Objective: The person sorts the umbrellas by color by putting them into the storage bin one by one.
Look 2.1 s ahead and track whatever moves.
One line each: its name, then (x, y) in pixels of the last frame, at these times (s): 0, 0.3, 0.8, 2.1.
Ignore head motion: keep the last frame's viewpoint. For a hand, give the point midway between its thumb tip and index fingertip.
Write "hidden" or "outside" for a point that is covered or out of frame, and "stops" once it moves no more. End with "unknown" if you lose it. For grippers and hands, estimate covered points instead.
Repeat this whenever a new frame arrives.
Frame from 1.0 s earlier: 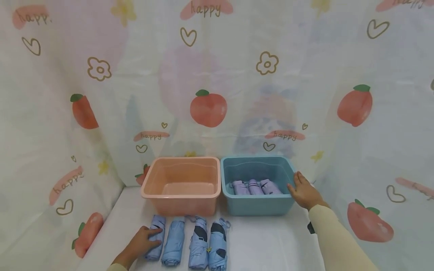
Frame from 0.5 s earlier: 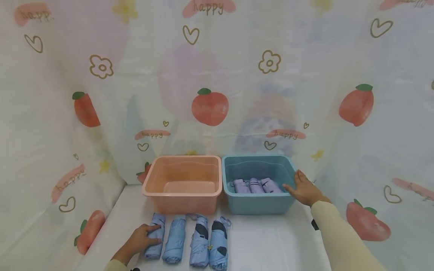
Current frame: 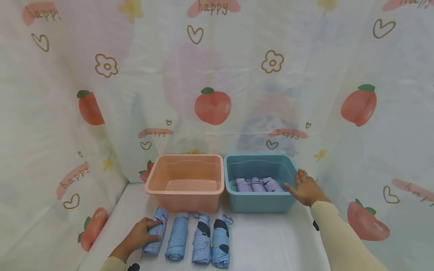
periwinkle blue folded umbrella: (156, 231) (153, 227) (155, 207) (181, 169)
left hand: (170, 229) (168, 226) (169, 208) (194, 170)

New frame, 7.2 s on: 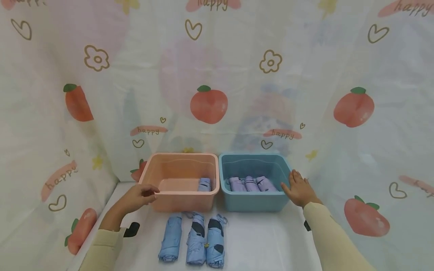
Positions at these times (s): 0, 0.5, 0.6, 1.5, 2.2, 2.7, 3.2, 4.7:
plain blue folded umbrella: (171, 238) (171, 238) (171, 238) (179, 238) (178, 236) (175, 238) (166, 226) (165, 170)
left hand: (168, 195) (166, 222) (169, 224) (189, 232) (192, 231) (190, 234) (180, 225) (179, 169)

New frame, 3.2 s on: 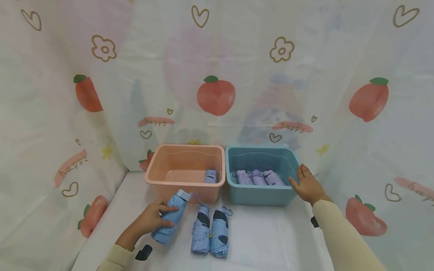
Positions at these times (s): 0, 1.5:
plain blue folded umbrella: (171, 217) (171, 162)
left hand: (185, 216) (185, 161)

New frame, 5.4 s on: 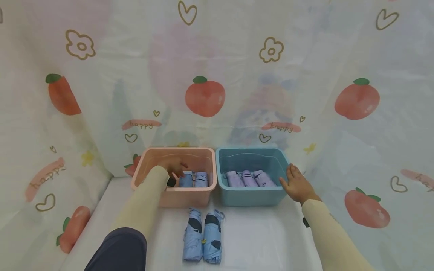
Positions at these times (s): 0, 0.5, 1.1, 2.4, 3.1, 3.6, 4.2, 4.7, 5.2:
blue and black folded umbrella with yellow tag: (193, 236) (193, 236) (193, 236) (195, 237) (191, 233) (174, 231) (154, 224) (141, 188) (150, 169)

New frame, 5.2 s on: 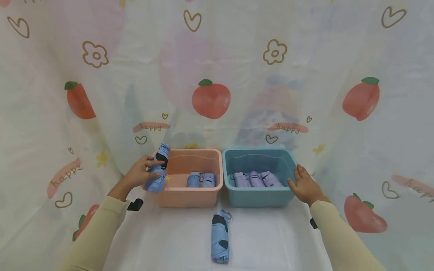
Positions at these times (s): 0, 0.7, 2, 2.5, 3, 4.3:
blue and black folded umbrella with yellow tag: (158, 169) (163, 166) (178, 176) (181, 178) (181, 180) (183, 181)
left hand: (170, 169) (177, 166) (186, 178) (190, 181) (192, 181) (199, 171)

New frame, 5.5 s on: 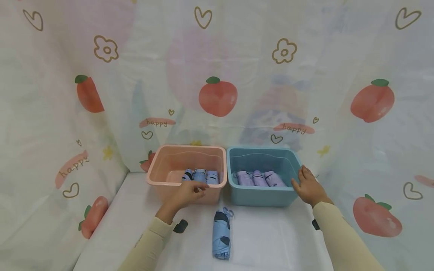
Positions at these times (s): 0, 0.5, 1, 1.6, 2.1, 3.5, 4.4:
blue folded umbrella with black patches: (222, 235) (222, 235) (224, 235) (224, 234) (208, 222) (164, 178) (167, 160)
left hand: (216, 190) (224, 229) (236, 237) (235, 234) (221, 226) (176, 182) (177, 163)

